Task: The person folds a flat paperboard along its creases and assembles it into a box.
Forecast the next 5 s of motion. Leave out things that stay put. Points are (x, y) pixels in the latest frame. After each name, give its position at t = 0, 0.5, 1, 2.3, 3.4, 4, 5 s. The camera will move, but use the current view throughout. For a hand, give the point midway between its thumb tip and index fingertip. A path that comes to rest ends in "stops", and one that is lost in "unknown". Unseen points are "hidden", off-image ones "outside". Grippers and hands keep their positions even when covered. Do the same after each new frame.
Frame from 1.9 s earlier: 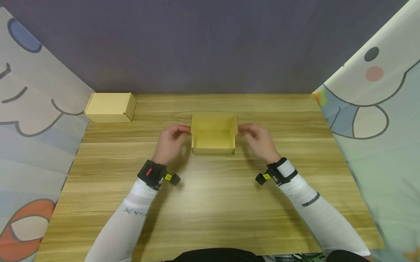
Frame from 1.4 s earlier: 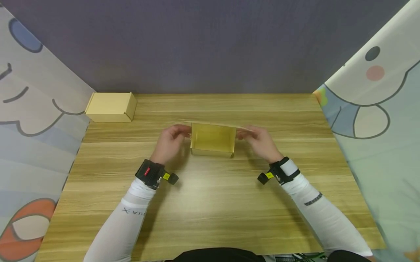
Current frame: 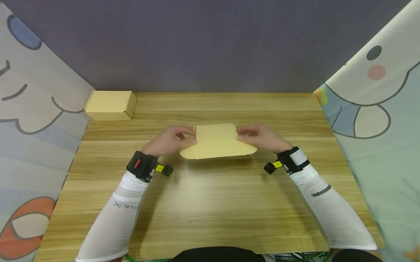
yellow cardboard box: (217, 141) (217, 139) (216, 135) (216, 133) (214, 132) stops
left hand: (195, 139) (198, 137) (197, 132) (194, 129) (187, 125) (187, 123) (192, 123)
right hand: (238, 134) (236, 135) (235, 132) (238, 131) (240, 126) (238, 128) (237, 120)

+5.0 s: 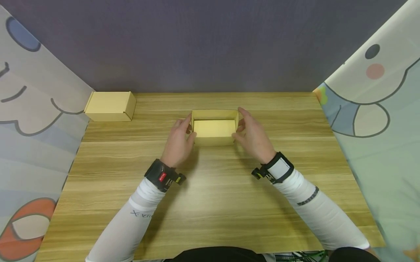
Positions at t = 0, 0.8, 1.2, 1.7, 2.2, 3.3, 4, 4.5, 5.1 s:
left hand: (191, 123) (190, 121) (192, 121) (192, 122) (193, 125) (192, 129) (192, 130) (189, 131) (189, 135)
right hand: (236, 120) (236, 122) (235, 125) (235, 124) (235, 126) (236, 130) (235, 130) (234, 133) (233, 134)

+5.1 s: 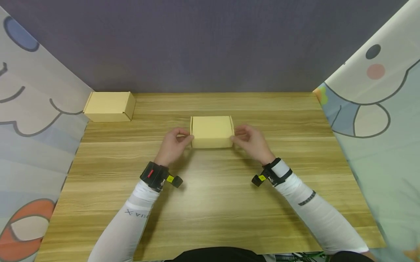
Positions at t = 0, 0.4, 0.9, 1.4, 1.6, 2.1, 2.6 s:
yellow cardboard box: (212, 132) (210, 131) (198, 125) (172, 113) (167, 110) (158, 106) (158, 106)
left hand: (190, 136) (188, 137) (174, 130) (148, 120) (142, 119) (134, 116) (133, 116)
right hand: (233, 134) (233, 135) (217, 128) (191, 116) (184, 113) (176, 112) (176, 112)

